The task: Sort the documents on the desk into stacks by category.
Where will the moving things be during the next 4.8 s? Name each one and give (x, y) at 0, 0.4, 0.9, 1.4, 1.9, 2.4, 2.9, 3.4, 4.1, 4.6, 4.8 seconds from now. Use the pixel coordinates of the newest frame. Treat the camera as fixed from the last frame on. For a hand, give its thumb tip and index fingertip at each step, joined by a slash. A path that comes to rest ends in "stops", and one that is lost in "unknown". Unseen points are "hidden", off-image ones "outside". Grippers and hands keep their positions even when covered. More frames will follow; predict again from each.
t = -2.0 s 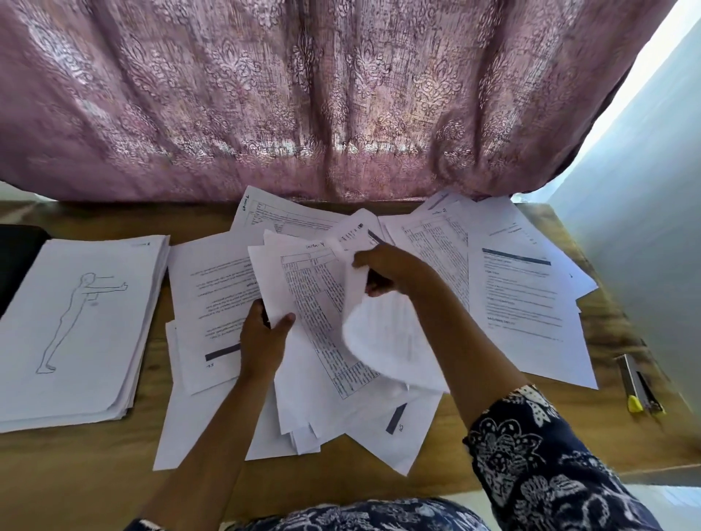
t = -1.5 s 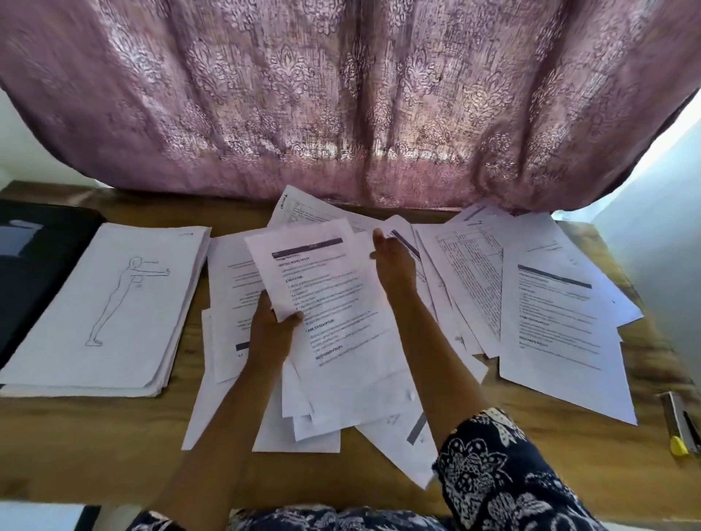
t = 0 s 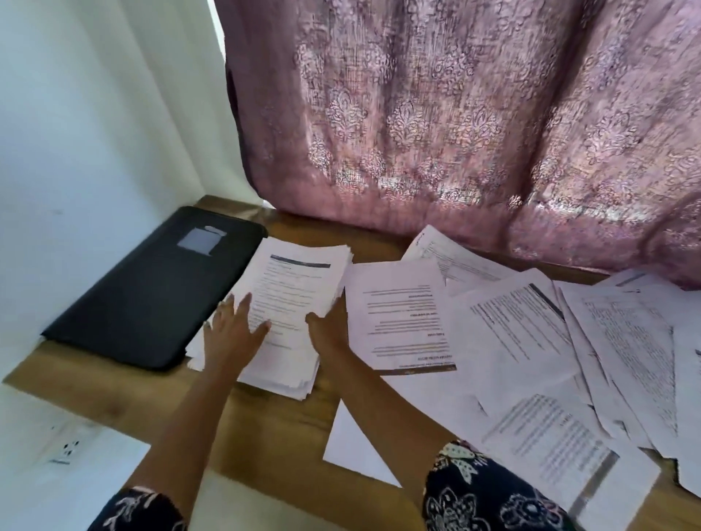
text sheet with dark header bar: (400, 315) (393, 327) (404, 324) (415, 322) (417, 324) (462, 382) (381, 385) (350, 384) (362, 393) (324, 451) (329, 458)
text sheet with dark header bar: (515, 328) (515, 328) (515, 328) (515, 328) (515, 328) (515, 328) (494, 314) (483, 321) (479, 326) (380, 360) (394, 382)
left hand: (267, 319)/(244, 293) (354, 369)/(351, 348) (364, 381)/(360, 362) (398, 396)/(398, 386) (401, 396)/(402, 382) (481, 328)/(462, 263) (369, 333)/(364, 324) (319, 343)/(316, 332) (325, 351)/(322, 331) (318, 340)/(326, 337) (341, 332)/(340, 323)
right hand: (305, 312)/(324, 289) (419, 357)/(425, 330) (446, 347)/(452, 369) (450, 363)/(495, 329) (456, 358)/(496, 349) (522, 365)/(504, 317) (486, 346)/(489, 323) (447, 353)/(468, 320) (415, 362)/(423, 357) (392, 438)/(388, 430) (377, 463)/(368, 446)

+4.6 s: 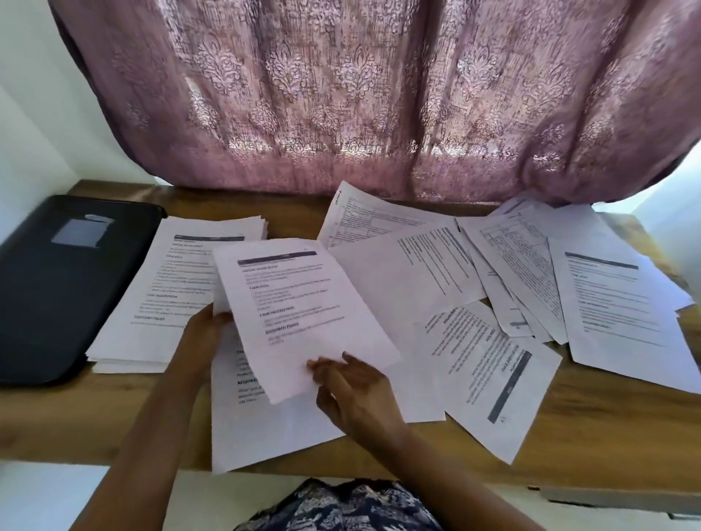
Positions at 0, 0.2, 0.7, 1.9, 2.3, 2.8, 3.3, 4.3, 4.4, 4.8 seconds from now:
text sheet with dark header bar: (257, 411) (260, 415) (225, 447) hidden hidden hidden hidden hidden hidden hidden
text sheet with dark header bar: (305, 315) (326, 335) (252, 345) (329, 417) hidden hidden hidden hidden hidden hidden
text sheet with dark header bar: (411, 272) (411, 272) (416, 268) (293, 333) (251, 320) (257, 344) hidden hidden hidden hidden
sheet printed with a table: (367, 219) (367, 219) (367, 219) (367, 219) (391, 231) (400, 233) (280, 338) (261, 357) (274, 358) hidden
text sheet with dark header bar: (405, 383) (405, 383) (405, 383) (405, 383) (405, 383) (405, 383) (405, 383) (453, 249) (425, 258) (304, 356)
left hand: (236, 310)/(245, 305) (257, 296)/(256, 288) (203, 324)/(200, 310) (255, 306)/(264, 303) (207, 321)/(213, 316) (233, 336)/(214, 322) (229, 323)/(222, 318) (211, 339)/(206, 321) (226, 335)/(223, 317) (266, 335)/(250, 313)
right hand: (320, 381)/(314, 374) (314, 409)/(302, 396) (352, 295)/(382, 262) (335, 366)/(310, 351) (374, 277)/(383, 247) (365, 249)/(365, 244) (235, 323)/(244, 337) (484, 239)/(484, 232) (454, 253)/(452, 246) (332, 321)/(340, 301)

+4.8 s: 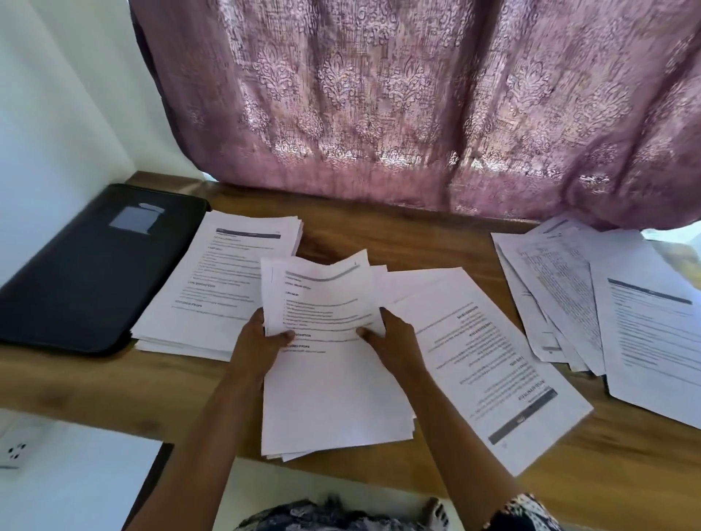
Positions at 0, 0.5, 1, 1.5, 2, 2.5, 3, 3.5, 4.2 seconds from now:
text sheet with dark header bar: (331, 356) (218, 276) (209, 283) (209, 283) hidden hidden hidden hidden hidden
sheet with human figure drawing: (411, 285) (411, 285) (376, 327) (350, 296) (258, 231) (227, 286) (208, 287) stops
text sheet with dark header bar: (487, 361) (487, 361) (487, 361) (487, 361) (487, 361) (487, 361) (425, 336) (431, 329) (489, 317)
sheet printed with a table: (559, 290) (559, 290) (559, 290) (559, 290) (559, 290) (559, 290) (559, 290) (559, 290) (528, 273)
left hand: (295, 331)/(281, 309) (193, 245)/(181, 231) (329, 340)/(312, 300) (329, 324)/(283, 276) (193, 246)/(174, 236) (255, 304)/(221, 275) (351, 314)/(351, 281) (388, 344)/(377, 325) (450, 329)/(432, 301)
right hand: (359, 325)/(369, 306) (272, 272)/(279, 258) (356, 285)/(363, 264) (356, 258)/(359, 235) (295, 207)/(301, 205) (300, 273)/(315, 245) (374, 321)/(367, 295) (439, 319)/(448, 297) (504, 312)/(523, 302)

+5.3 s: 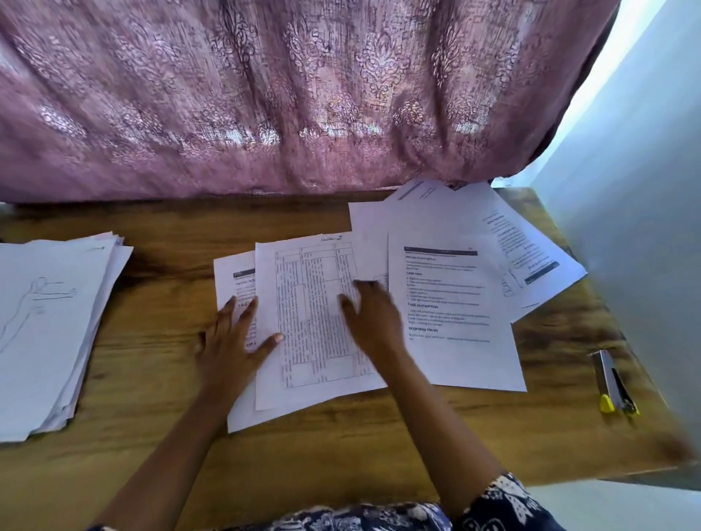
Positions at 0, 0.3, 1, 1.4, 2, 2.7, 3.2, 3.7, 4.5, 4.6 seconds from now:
sheet printed with a table: (318, 320) (298, 311) hidden hidden hidden hidden hidden hidden hidden hidden
text sheet with dark header bar: (451, 309) (425, 313) (293, 312) (294, 319) (287, 316) hidden hidden hidden hidden hidden
sheet printed with a table: hidden (483, 281) (426, 286) (417, 277) (425, 262) (283, 314) (277, 317) (272, 296) stops
text sheet with dark header bar: hidden hidden hidden hidden hidden (398, 266) (393, 267) (397, 268) (413, 276) (414, 280)
text sheet with dark header bar: (520, 250) (520, 250) (520, 250) (520, 250) (520, 250) (520, 250) (520, 250) (507, 249) (496, 257) (486, 261)
left hand: (281, 334)/(253, 298) (260, 332)/(253, 311) (259, 325)/(239, 302) (241, 331)/(244, 306) (260, 324)/(247, 305) (259, 323)/(240, 295) (251, 329)/(247, 306) (400, 323)/(394, 284) (399, 291)/(418, 278) (403, 293)/(420, 278)
right hand: (343, 292)/(358, 278) (345, 310)/(380, 287) (396, 284)/(425, 266) (404, 291)/(409, 256) (385, 277)/(390, 257) (328, 282)/(334, 266) (376, 274)/(399, 248) (450, 281)/(486, 266) (493, 285)/(483, 282) (519, 289)/(550, 282)

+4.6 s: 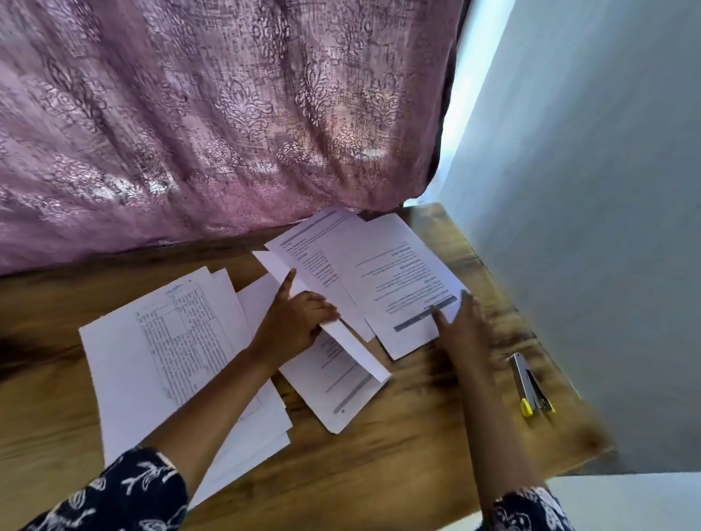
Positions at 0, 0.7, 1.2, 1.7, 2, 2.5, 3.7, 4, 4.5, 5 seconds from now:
text sheet with dark header bar: (323, 317) (376, 287) hidden hidden hidden hidden hidden hidden hidden hidden
text sheet with dark header bar: (400, 282) (429, 273) (415, 296) (198, 339) (188, 373) (173, 375) hidden hidden hidden hidden
text sheet with dark header bar: (312, 246) (312, 246) (312, 246) (352, 270) (349, 277) (197, 337) (133, 416) (131, 418) (87, 384) (54, 279)
left hand: (321, 330)/(335, 312) (384, 285)/(380, 281) (373, 258)/(355, 223) (146, 327)/(129, 316) (136, 375)/(65, 339) (131, 387)/(109, 361) (121, 392)/(87, 367) (121, 393)/(89, 366) (56, 361)/(71, 353) (91, 334)/(87, 351)
right hand: (433, 305)/(461, 293) (472, 307)/(489, 268) (503, 245)/(479, 246) (341, 288)/(353, 256) (330, 304)/(348, 273) (198, 347)/(220, 327) (219, 360)/(239, 364) (212, 360)/(244, 351) (192, 354)/(199, 349) (162, 318)/(161, 313)

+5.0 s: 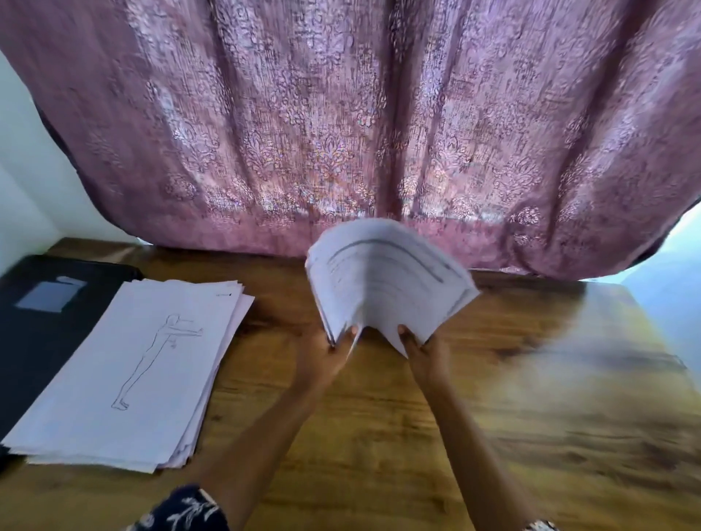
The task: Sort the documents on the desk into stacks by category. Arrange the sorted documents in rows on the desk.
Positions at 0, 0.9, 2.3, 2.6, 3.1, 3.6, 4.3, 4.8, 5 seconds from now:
thick stack of papers: (137, 372) (182, 372) (287, 385) (327, 397) (448, 385) (462, 384) (461, 381) (465, 346) (481, 309)
text sheet with dark header bar: (386, 279) (99, 375) (171, 407) (247, 419) (480, 398) (552, 407) (550, 408) (581, 387) (620, 351)
left hand: (363, 324)/(348, 335) (104, 364)/(76, 340) (178, 374)/(171, 345) (252, 373)/(243, 343) (424, 366)/(396, 335) (454, 374)/(423, 342) (456, 371)/(423, 340) (476, 337)/(439, 320) (506, 304)/(461, 276)
right hand: (400, 326)/(402, 322) (178, 364)/(210, 332) (302, 367)/(325, 356) (352, 380)/(377, 368) (508, 377)/(529, 362) (538, 361)/(541, 363) (527, 365)/(525, 368) (553, 367)/(540, 350) (576, 337)/(574, 315)

